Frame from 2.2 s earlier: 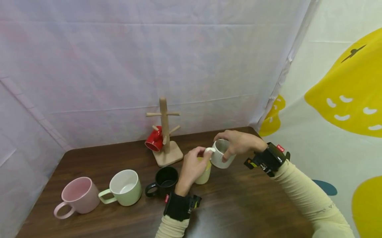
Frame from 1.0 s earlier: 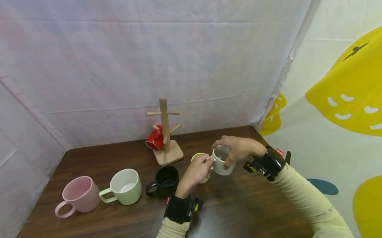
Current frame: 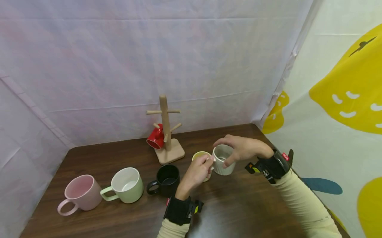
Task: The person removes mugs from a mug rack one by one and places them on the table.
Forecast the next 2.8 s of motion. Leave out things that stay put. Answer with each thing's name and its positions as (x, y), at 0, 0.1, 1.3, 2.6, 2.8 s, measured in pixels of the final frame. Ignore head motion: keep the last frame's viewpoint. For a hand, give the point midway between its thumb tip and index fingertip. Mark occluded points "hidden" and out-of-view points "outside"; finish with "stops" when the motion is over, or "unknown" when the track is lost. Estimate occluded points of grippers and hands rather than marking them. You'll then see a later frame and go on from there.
right hand: (217, 157) (217, 156) (218, 151) (228, 147) (229, 147)

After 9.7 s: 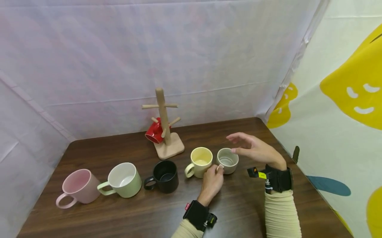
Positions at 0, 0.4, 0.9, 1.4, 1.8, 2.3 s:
left hand: (221, 169) (221, 170) (220, 169) (200, 161) (172, 145) (163, 136)

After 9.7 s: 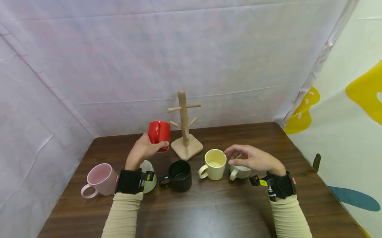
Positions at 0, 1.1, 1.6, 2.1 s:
red mug: (159, 135) (167, 139) (172, 140) (181, 141)
left hand: (159, 141) (167, 143) (172, 143) (180, 143)

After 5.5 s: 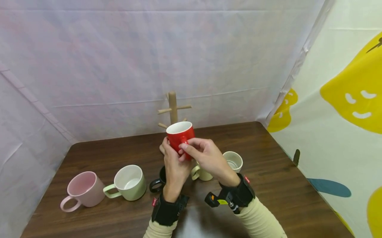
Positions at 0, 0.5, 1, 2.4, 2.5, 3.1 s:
red mug: (181, 138) (185, 139) (193, 142) (233, 141) (238, 141) (254, 143)
left hand: (179, 143) (184, 145) (192, 147) (189, 149) stops
right hand: (179, 149) (187, 148) (199, 148) (243, 148) (247, 148) (261, 148)

